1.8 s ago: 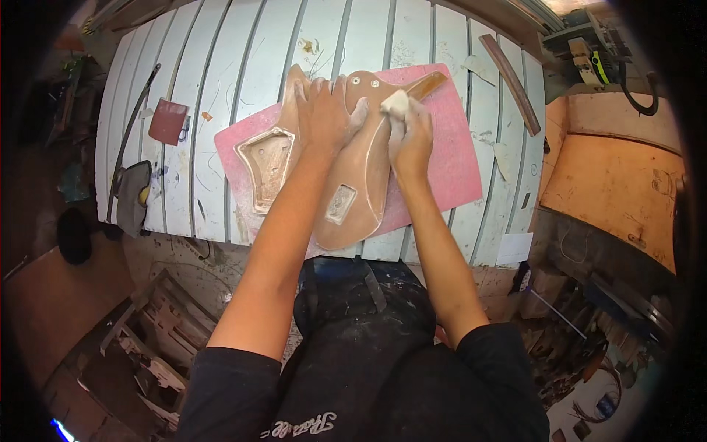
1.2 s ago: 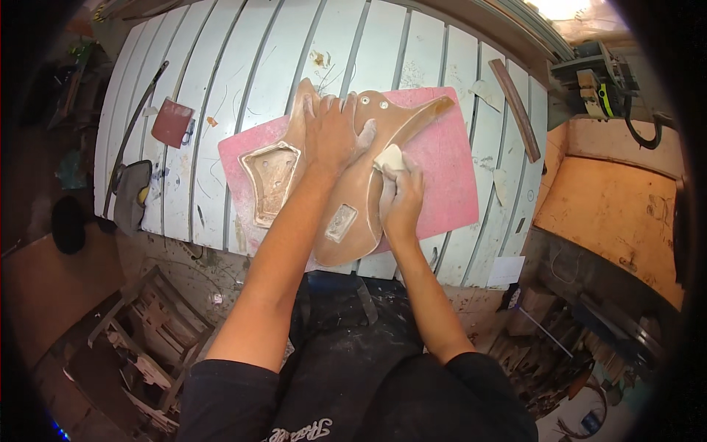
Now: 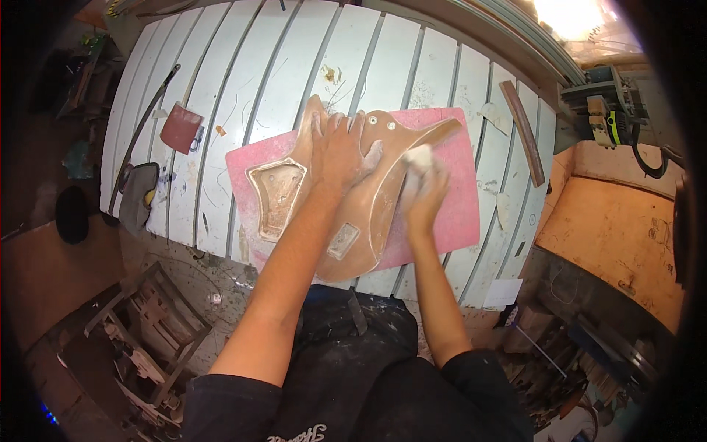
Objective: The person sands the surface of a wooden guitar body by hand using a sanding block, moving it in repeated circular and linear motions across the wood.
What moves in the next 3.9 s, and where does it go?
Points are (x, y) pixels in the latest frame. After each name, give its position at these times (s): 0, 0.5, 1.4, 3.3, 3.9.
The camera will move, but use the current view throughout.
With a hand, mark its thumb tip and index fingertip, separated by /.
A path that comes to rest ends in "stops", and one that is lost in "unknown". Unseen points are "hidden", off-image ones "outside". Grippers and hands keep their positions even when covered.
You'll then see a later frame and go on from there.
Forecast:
small pale sanding block: (419, 157) (417, 157) (456, 131) (462, 130) (448, 135)
right hand: (410, 169)/(423, 158) (412, 171)/(422, 155) (450, 139)/(462, 129) (442, 139)/(454, 132) (442, 141)/(447, 139)

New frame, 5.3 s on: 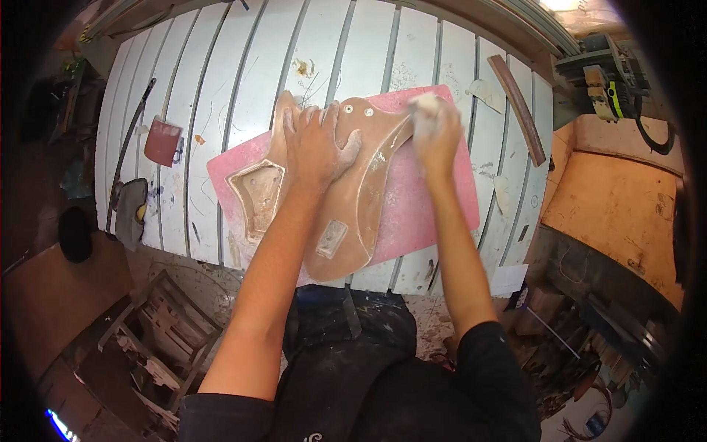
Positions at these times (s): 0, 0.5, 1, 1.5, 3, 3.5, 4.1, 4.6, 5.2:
small pale sanding block: (425, 105) (442, 92) (388, 134) (410, 124) (394, 137) (448, 161) (393, 262) (377, 275) (388, 276)
left hand: (354, 136)/(330, 104) (355, 134)/(333, 103) (349, 136)/(323, 106) (352, 136)/(327, 104) (349, 134)/(325, 102) (347, 129)/(323, 99) (390, 256)/(381, 235) (363, 261)/(362, 248) (374, 267)/(376, 249)
right hand: (412, 117)/(417, 111) (427, 106)/(438, 100) (388, 141)/(396, 131) (406, 137)/(415, 136) (397, 140)/(410, 129) (465, 152)/(453, 138) (408, 242)/(385, 234) (391, 250)/(359, 256) (402, 253)/(371, 255)

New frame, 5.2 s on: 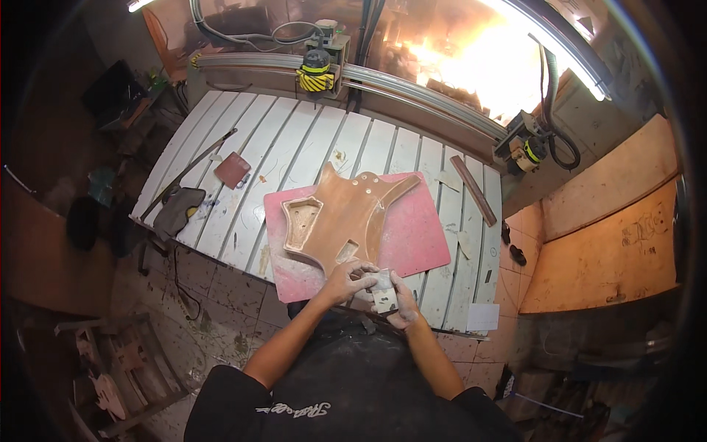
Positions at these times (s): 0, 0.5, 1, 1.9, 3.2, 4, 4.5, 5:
small pale sanding block: (382, 292) (371, 279) (382, 288) (374, 263) (375, 256) (387, 234) (390, 218) (380, 247)
wooden guitar body: (347, 217) (347, 217) (347, 217) (333, 222) (335, 225) stops
left hand: (373, 281)/(374, 270) (372, 274)/(374, 264) (371, 275)/(372, 267) (351, 211)/(337, 188) (344, 197)/(330, 180) (124, 277)/(137, 166) (129, 263)/(151, 155) (333, 187)/(319, 172)
right hand: (394, 270)/(370, 275) (385, 267)/(374, 270) (391, 261)/(369, 269) (374, 276)/(377, 262) (372, 260)/(376, 257) (381, 240)/(386, 234) (383, 232)/(389, 227) (376, 248)/(381, 241)

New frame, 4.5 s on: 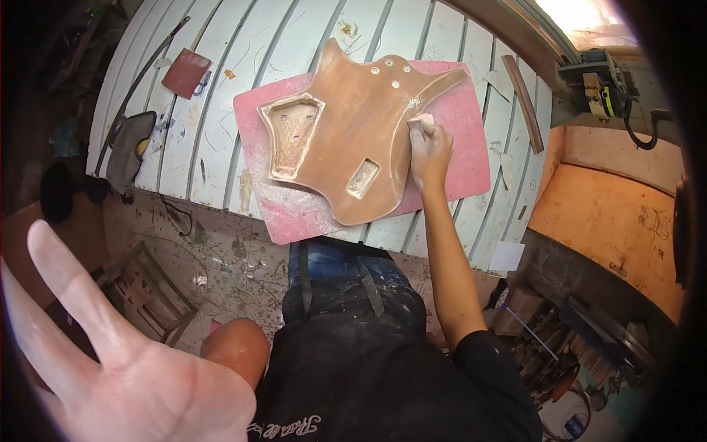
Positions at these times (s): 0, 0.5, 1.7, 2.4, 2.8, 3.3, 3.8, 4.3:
small pale sanding block: (422, 122) (405, 160) (400, 175) (397, 176) (397, 179) (402, 177) (416, 122) (421, 115)
right hand: (410, 140)/(419, 133) (400, 161)/(407, 151) (394, 181)/(400, 174) (393, 178)/(396, 168) (395, 179)/(398, 173) (399, 181)/(403, 174) (404, 139)/(411, 137) (407, 136)/(416, 134)

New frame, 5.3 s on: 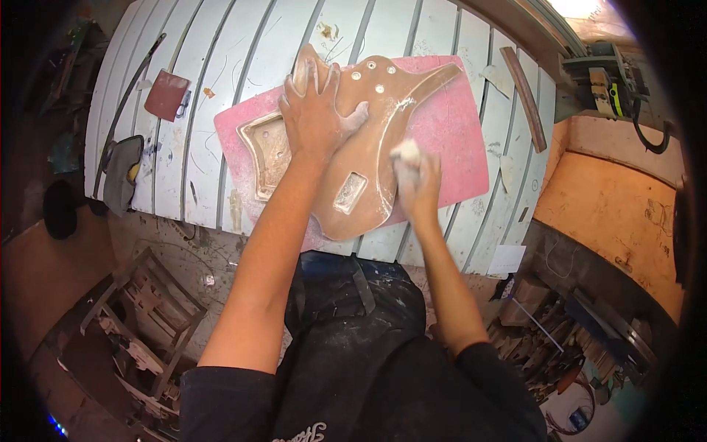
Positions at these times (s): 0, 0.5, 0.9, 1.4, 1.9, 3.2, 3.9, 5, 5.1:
small pale sanding block: (407, 152) (426, 101) (428, 95) (426, 96) (400, 131) (424, 94) (417, 106) (448, 84) (419, 103)
right hand: (401, 155)/(409, 148) (407, 117)/(419, 111) (408, 116)/(418, 108) (410, 112)/(421, 109) (399, 131)/(409, 126) (423, 95)/(436, 97) (417, 101)/(430, 101) (431, 92)/(441, 97) (414, 104)/(426, 108)

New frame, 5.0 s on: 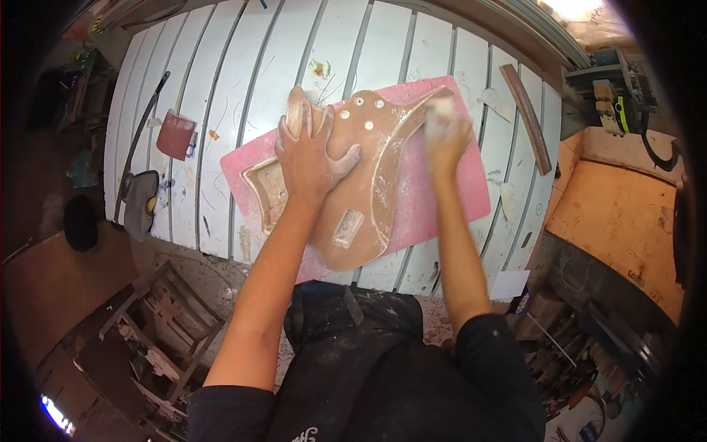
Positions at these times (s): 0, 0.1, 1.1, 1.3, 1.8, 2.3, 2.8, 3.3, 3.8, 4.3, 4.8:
small pale sanding block: (441, 108) (411, 132) (449, 87) (398, 129) (432, 95) (458, 80) (449, 149) (447, 150) (447, 146) (460, 149) (389, 254)
wooden guitar body: (334, 177) (328, 179) (331, 177) (326, 179) (331, 176) (334, 176) (328, 166) (328, 166) (328, 166) (323, 167) (312, 199)
pink mat: (359, 173) (359, 173) (359, 173) (359, 173) (359, 173) (359, 173) (359, 173) (359, 173) (359, 173) (364, 172) (346, 222)
left hand: (351, 151)/(324, 111) (347, 153)/(320, 112) (351, 156)/(326, 115) (348, 156)/(323, 116) (348, 155)/(328, 113) (352, 156)/(330, 112) (390, 276)/(403, 241) (423, 116)/(441, 97) (398, 204)/(403, 172) (357, 258)/(357, 247) (363, 250)/(361, 234)
right hand: (423, 120)/(435, 122) (406, 134)/(419, 136) (432, 96)/(442, 103) (400, 130)/(414, 127) (419, 101)/(430, 105) (442, 82)/(452, 87) (439, 157)/(447, 156) (436, 158)/(449, 158) (438, 155)/(449, 156) (450, 151)/(455, 152) (406, 227)/(371, 230)

